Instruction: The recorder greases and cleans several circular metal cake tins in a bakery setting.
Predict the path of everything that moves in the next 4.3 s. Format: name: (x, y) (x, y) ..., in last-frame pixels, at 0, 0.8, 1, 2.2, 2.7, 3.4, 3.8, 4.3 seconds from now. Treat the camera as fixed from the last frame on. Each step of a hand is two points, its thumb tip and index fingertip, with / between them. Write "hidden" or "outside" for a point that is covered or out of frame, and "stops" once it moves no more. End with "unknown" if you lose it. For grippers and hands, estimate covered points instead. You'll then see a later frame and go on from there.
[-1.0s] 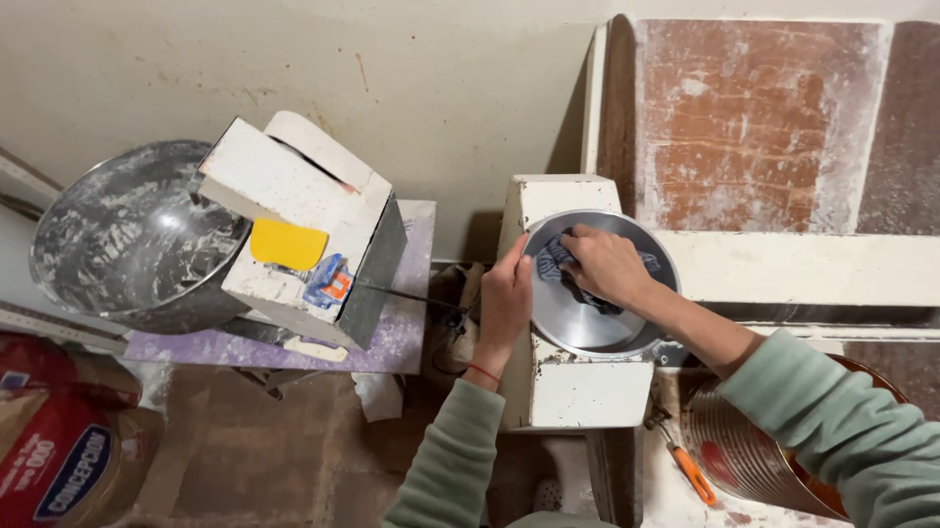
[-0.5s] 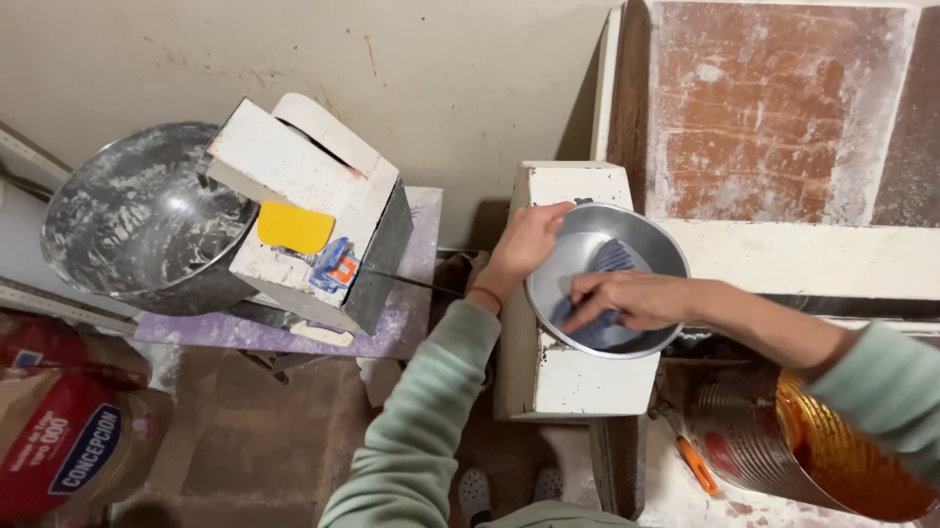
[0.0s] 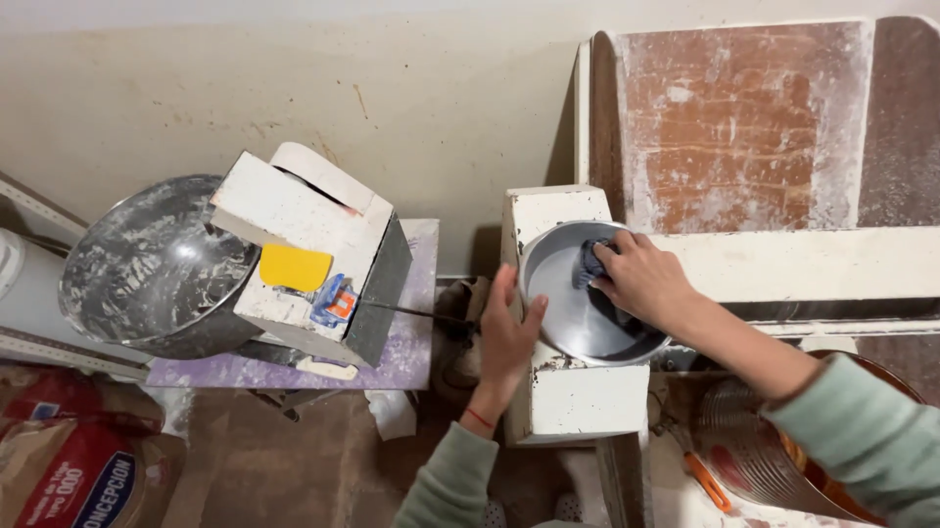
round metal cake tin: (595, 292) (576, 295) (575, 298) (586, 284) (590, 286) (571, 281) stops
blue striped cloth: (599, 268) (546, 283) (548, 304) (561, 295) (597, 261) (569, 320) (553, 270) (591, 305)
left hand: (538, 289)/(504, 257) (515, 237)/(520, 226) (527, 236)/(532, 225) (515, 244)/(520, 226) (526, 268)/(499, 242) (509, 234)/(508, 224) (519, 238)/(520, 228) (516, 233)/(516, 230)
right hand: (599, 286)/(595, 251) (558, 305)/(513, 299) (571, 333)/(532, 347) (568, 293)/(529, 283) (614, 282)/(572, 263) (591, 320)/(552, 328) (563, 263)/(542, 251) (602, 327)/(585, 342)

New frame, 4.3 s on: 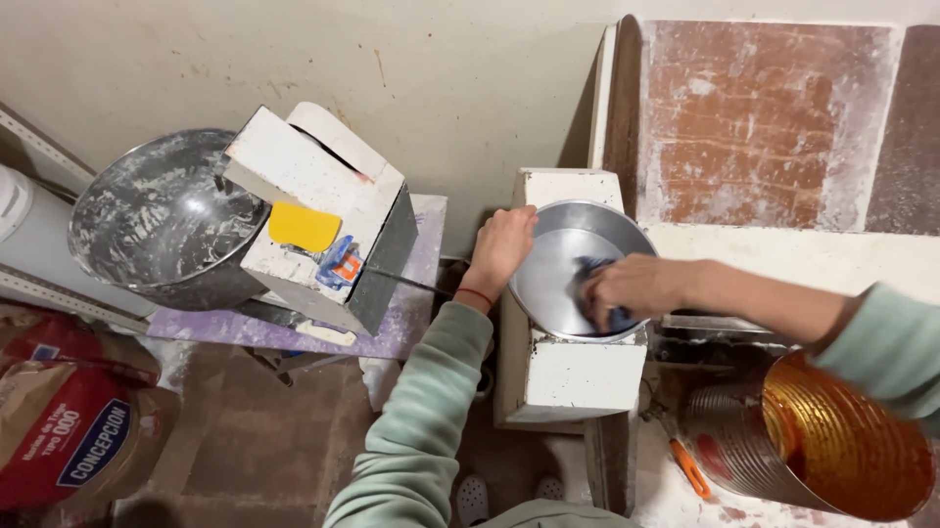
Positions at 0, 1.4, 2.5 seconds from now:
round metal cake tin: (582, 270) (578, 250) (606, 232)
blue striped cloth: (604, 293) (560, 251) (556, 292)
left hand: (533, 217)/(533, 215) (519, 194)/(517, 191) (578, 215)/(574, 179)
right hand: (613, 316)/(594, 330) (545, 277)/(515, 241) (574, 288)/(564, 265)

